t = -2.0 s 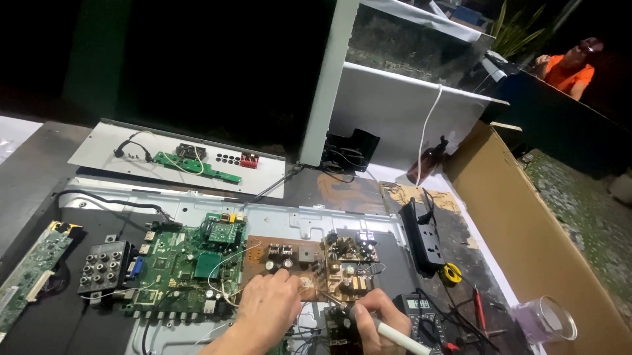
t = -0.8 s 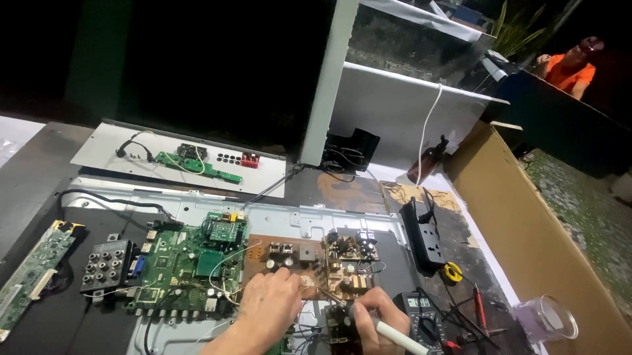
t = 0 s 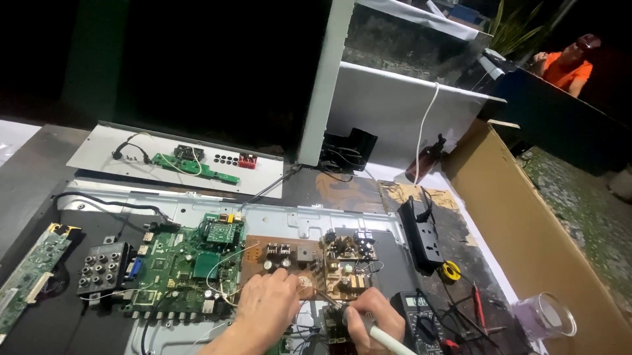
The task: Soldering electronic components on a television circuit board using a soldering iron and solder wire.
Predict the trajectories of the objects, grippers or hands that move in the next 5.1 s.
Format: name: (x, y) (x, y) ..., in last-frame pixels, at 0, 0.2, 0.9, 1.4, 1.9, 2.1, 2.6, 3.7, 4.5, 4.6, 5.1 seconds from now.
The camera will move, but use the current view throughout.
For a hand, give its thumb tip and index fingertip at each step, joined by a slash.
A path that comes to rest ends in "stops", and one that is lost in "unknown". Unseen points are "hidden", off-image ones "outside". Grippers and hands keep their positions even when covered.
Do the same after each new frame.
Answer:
right hand: (351, 303)/(350, 320) (354, 302)/(351, 319) (358, 303)/(355, 316) (357, 302)/(355, 315) (345, 300)/(347, 303) (344, 300)/(346, 298) (343, 301)/(345, 300) (341, 299)/(340, 301) stops

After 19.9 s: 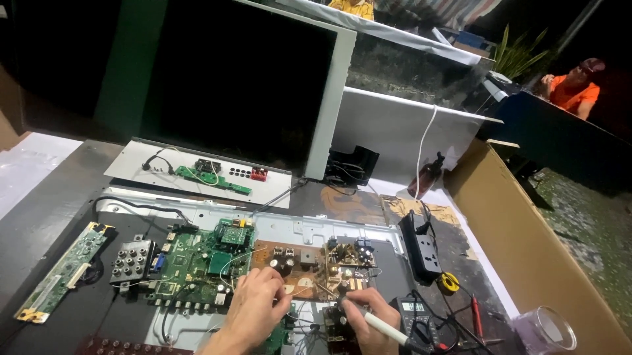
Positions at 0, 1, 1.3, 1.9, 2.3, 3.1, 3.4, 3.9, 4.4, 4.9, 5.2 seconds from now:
right hand: (345, 302)/(346, 298) (347, 300)/(346, 298) (346, 300)/(347, 297) (346, 301)/(346, 300) (355, 301)/(352, 304) (360, 301)/(354, 308) (359, 301)/(353, 306) (349, 299)/(348, 299) stops

